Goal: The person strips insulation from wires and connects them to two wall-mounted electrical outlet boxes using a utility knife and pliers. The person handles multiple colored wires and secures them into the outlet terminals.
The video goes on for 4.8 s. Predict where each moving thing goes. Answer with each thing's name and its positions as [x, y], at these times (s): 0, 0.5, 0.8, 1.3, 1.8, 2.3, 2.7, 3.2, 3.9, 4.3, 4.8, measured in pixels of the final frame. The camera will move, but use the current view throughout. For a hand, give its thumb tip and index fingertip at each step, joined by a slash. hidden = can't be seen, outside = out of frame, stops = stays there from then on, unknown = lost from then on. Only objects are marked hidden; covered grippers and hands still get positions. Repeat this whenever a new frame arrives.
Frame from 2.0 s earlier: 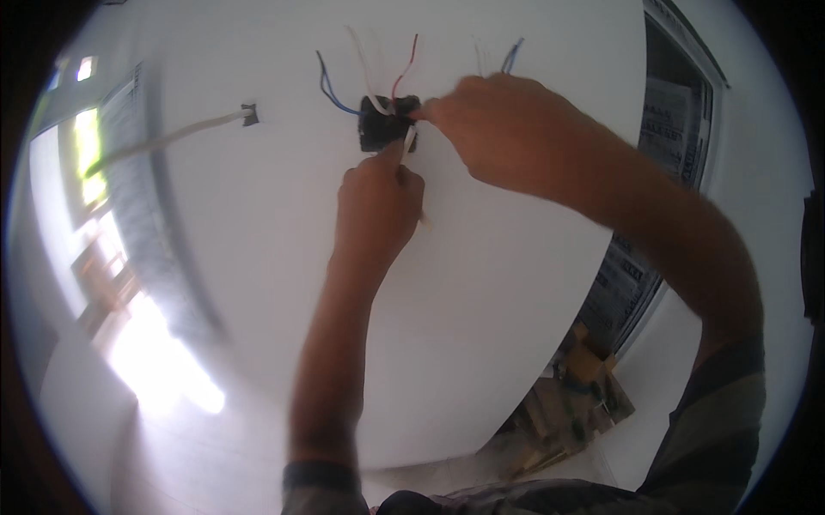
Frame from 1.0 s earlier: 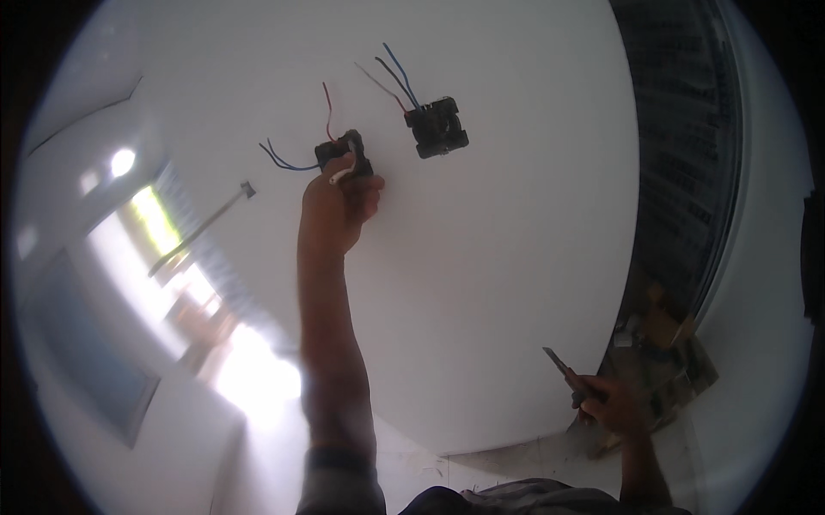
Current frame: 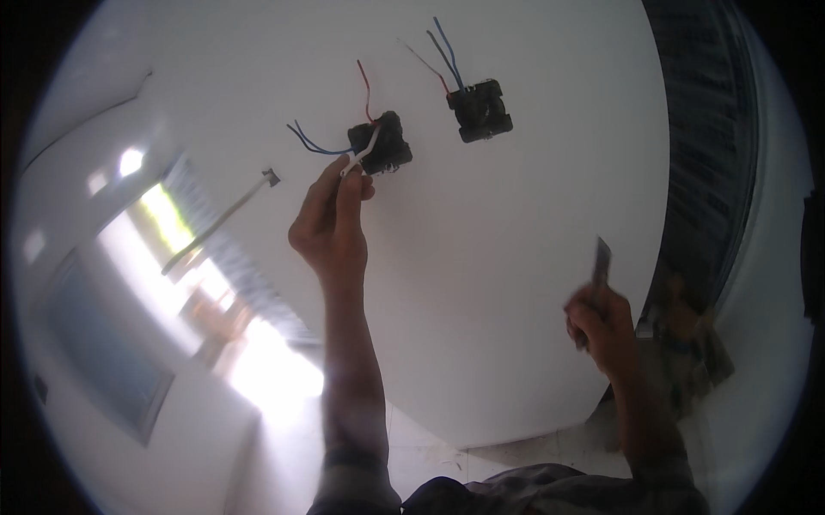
utility knife: [599, 283] [352, 150] [305, 181] [334, 152] [351, 141] [364, 147] [378, 132] [416, 49] [446, 107] [474, 173] [423, 133]
short white cable with blue and black inner wires: [365, 151] [355, 156] [355, 156] [354, 156] [352, 157] [352, 166] [367, 172] [367, 165] [357, 155] [354, 156] [370, 150]
left hand: [347, 176]/[340, 157] [342, 170]/[339, 155] [320, 171]/[320, 164] [339, 158]/[340, 156] [351, 164]/[355, 151] [344, 174]/[355, 164] [365, 181]/[366, 176] [356, 196]/[350, 199] [345, 164]/[346, 164] [333, 172]/[331, 167] [363, 162]/[355, 147]
right hand: [574, 306]/[572, 314] [366, 177]/[362, 162] [334, 182]/[337, 176] [359, 164]/[356, 156] [360, 168]/[374, 156] [363, 175]/[366, 162] [376, 175]/[377, 171] [409, 80]/[418, 77] [412, 121]/[412, 131] [434, 218]/[439, 231] [403, 176]/[400, 167]

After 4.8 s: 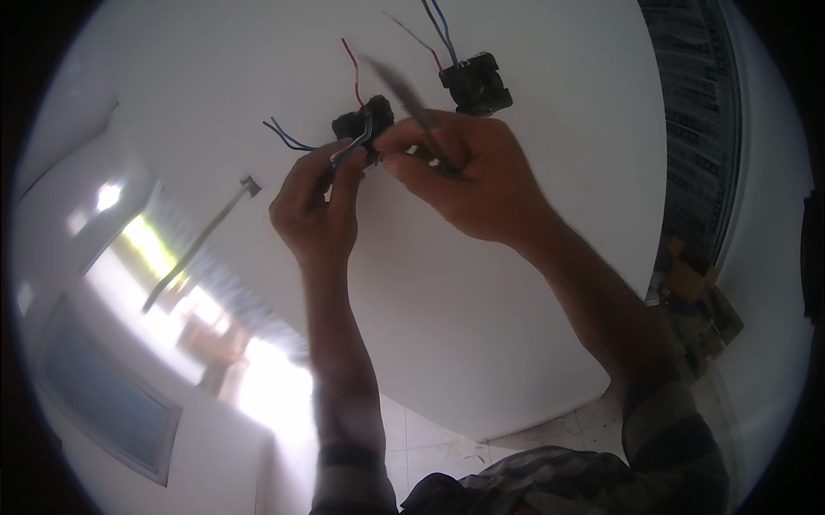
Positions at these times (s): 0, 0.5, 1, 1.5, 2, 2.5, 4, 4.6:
utility knife: [419, 113] [373, 126] [413, 9] [368, 24] [355, 21] [344, 23] [630, 418] hidden
short white cable with blue and black inner wires: [357, 142] [354, 153] [385, 87] [370, 102] [369, 106] hidden hidden [319, 88]
left hand: [350, 156]/[339, 141] [358, 156]/[347, 140] [380, 209]/[380, 206] [394, 119]/[389, 146] [380, 139]/[374, 141] [528, 339]/[523, 326] [259, 142]/[261, 126] [348, 98]/[332, 88]
right hand: [401, 165]/[396, 155] [370, 166]/[373, 145] [388, 30]/[394, 35] [363, 72]/[362, 70] [362, 68]/[367, 65] [362, 65]/[361, 66] [623, 431]/[626, 432] [630, 427]/[630, 433]

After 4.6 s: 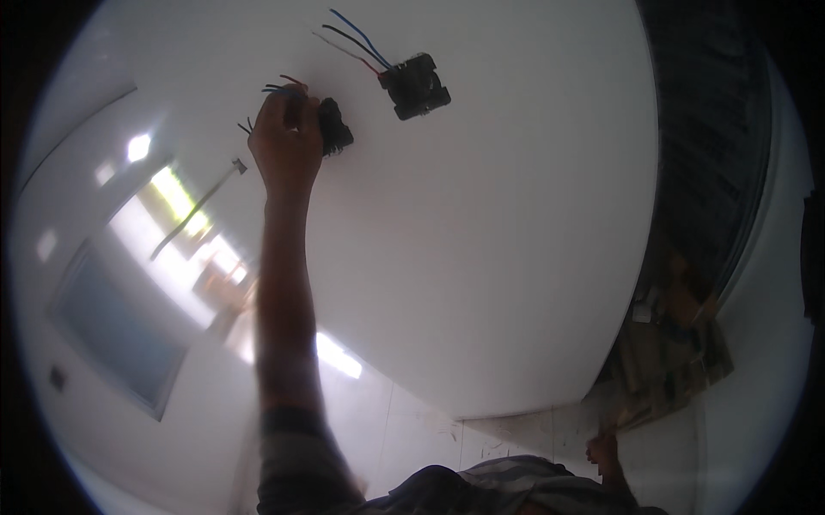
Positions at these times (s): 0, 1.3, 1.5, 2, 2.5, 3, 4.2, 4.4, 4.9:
utility knife: hidden [586, 463] [585, 478] [621, 461] [668, 372] hidden hidden hidden hidden
left hand: [312, 96]/[301, 86] [257, 142]/[262, 110] [308, 253]/[315, 232] [450, 494]/[449, 493] [466, 471]/[465, 472] [476, 487]/[474, 484] [503, 479]/[497, 482] [504, 476]/[498, 480] [479, 439]/[473, 438]
right hand: [590, 441]/[589, 447] [581, 465]/[580, 466] [577, 481]/[578, 483] [610, 468]/[614, 463] [667, 369]/[670, 367] [660, 348]/[663, 347] [649, 344]/[651, 342] [648, 346]/[651, 344] [645, 373]/[648, 371]

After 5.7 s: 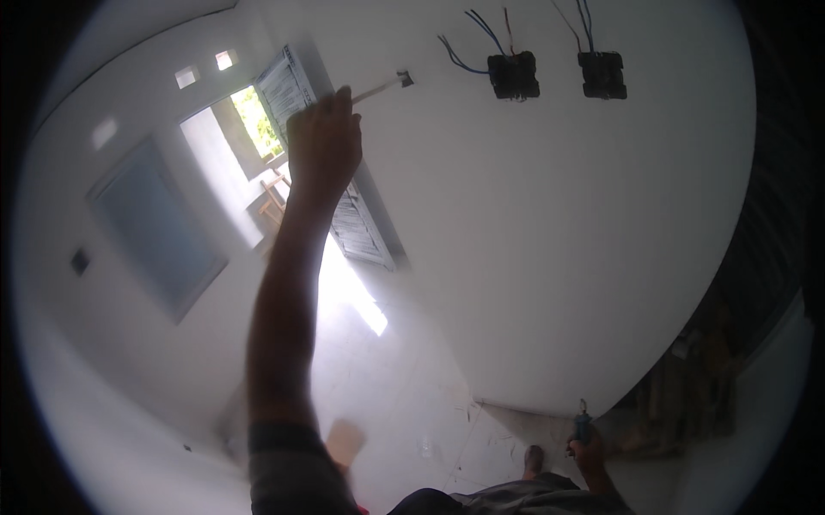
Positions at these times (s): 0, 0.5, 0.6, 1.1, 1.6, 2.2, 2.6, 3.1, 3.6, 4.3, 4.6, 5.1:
blue-handled cutting pliers: [583, 426] [520, 356] [511, 335] [432, 172] [425, 159] [421, 164] [417, 167] [421, 165] [429, 169] [485, 155] [456, 147] [453, 142]
long white sheathed cable: [351, 102] [388, 139] [400, 139] [386, 143] [388, 140] [387, 140] [382, 143] [386, 144] [394, 143] [405, 141] stops
left hand: [354, 115]/[349, 98] [378, 142]/[395, 153] [388, 144]/[399, 161] [376, 144]/[387, 153] [379, 144]/[390, 149] [375, 146]/[378, 150] [373, 143]/[384, 158] [373, 140]/[389, 151] [380, 146]/[392, 152] [416, 149]/[432, 147] [415, 150]/[425, 144] [413, 153]/[420, 148]
right hand: [574, 444]/[576, 429] [517, 379]/[514, 374] [509, 358]/[506, 352] [438, 194]/[438, 183] [432, 178]/[428, 163] [421, 180]/[431, 178] [419, 184]/[424, 178] [423, 184]/[424, 168] [426, 191]/[437, 189] [493, 183]/[498, 171] [475, 163]/[464, 145] [471, 157]/[461, 135]

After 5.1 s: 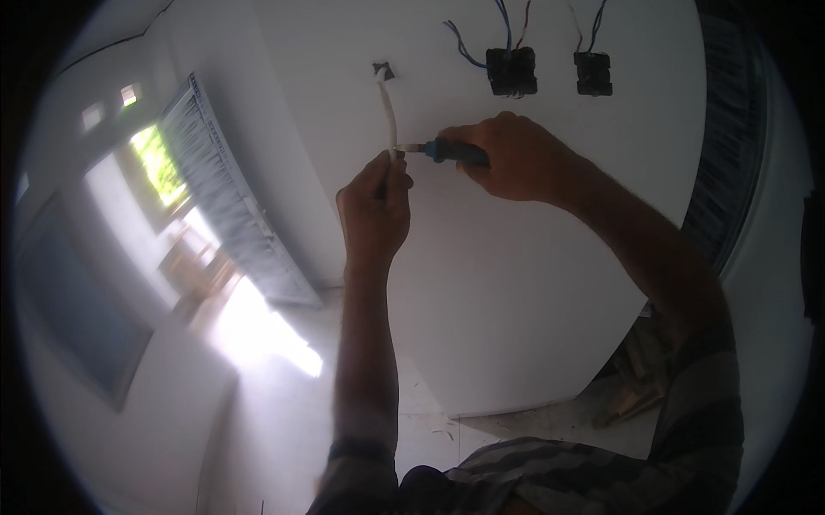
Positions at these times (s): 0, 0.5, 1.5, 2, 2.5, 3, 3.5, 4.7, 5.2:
blue-handled cutting pliers: [442, 149] [437, 154] [424, 170] [422, 166] [422, 165] [436, 178] [477, 301] [547, 378] [538, 228]
long white sheathed cable: [393, 147] [389, 147] [376, 155] [375, 152] [378, 152] [370, 150] [388, 145] [370, 171] [450, 108]
left hand: [398, 165]/[401, 159] [392, 162]/[393, 156] [375, 164]/[382, 172] [361, 155]/[380, 161] [365, 156]/[380, 160] [361, 143]/[386, 156] [378, 152]/[383, 156] [364, 225]/[366, 198] [470, 131]/[484, 108]
right hand: [470, 165]/[451, 141] [453, 167]/[461, 155] [428, 188]/[444, 184] [430, 188]/[437, 182] [431, 186]/[430, 173] [435, 203]/[453, 202] [468, 316]/[477, 323] [542, 387]/[538, 381] [535, 253]/[531, 208]

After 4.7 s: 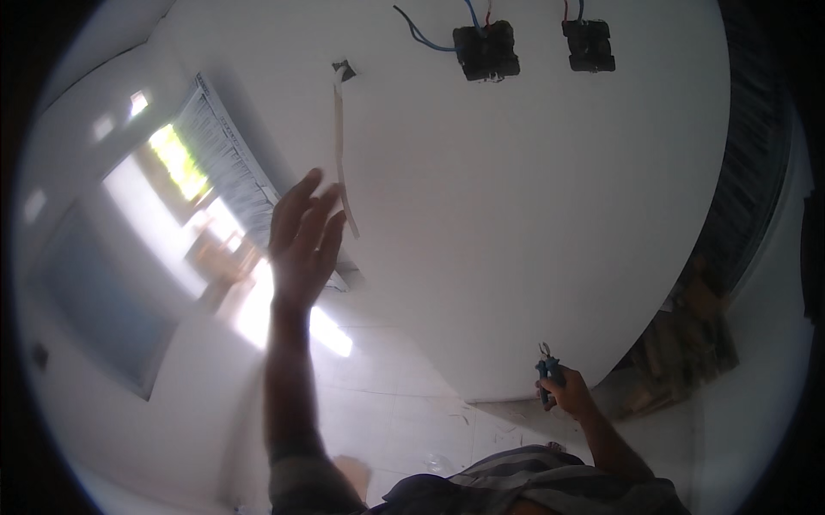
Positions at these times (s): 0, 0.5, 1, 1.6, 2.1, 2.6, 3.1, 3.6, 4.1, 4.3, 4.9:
blue-handled cutting pliers: [549, 372] [518, 216] [466, 148] [454, 155] [439, 184] [437, 206] [481, 192] [535, 288] [549, 325] [548, 297] [519, 260]
long white sheathed cable: [340, 161] [396, 92] [377, 91] [373, 99] [371, 117] [363, 133] [356, 132] [359, 126] [357, 123] [351, 129] [356, 131]
left hand: [339, 214]/[335, 189] [414, 114]/[425, 87] [393, 110]/[396, 84] [396, 129]/[398, 97] [391, 139]/[387, 121] [343, 158]/[358, 154] [290, 164]/[305, 163] [375, 163]/[382, 147] [370, 138]/[368, 141] [370, 143]/[366, 137] [388, 177]/[396, 154]
right hand: [543, 382]/[540, 374] [513, 244]/[512, 193] [465, 177]/[485, 109] [457, 184]/[469, 128] [433, 214]/[434, 197] [440, 229]/[441, 212] [484, 214]/[489, 205] [529, 303]/[530, 301] [542, 335]/[541, 335] [538, 309]/[535, 298] [508, 278]/[502, 265]

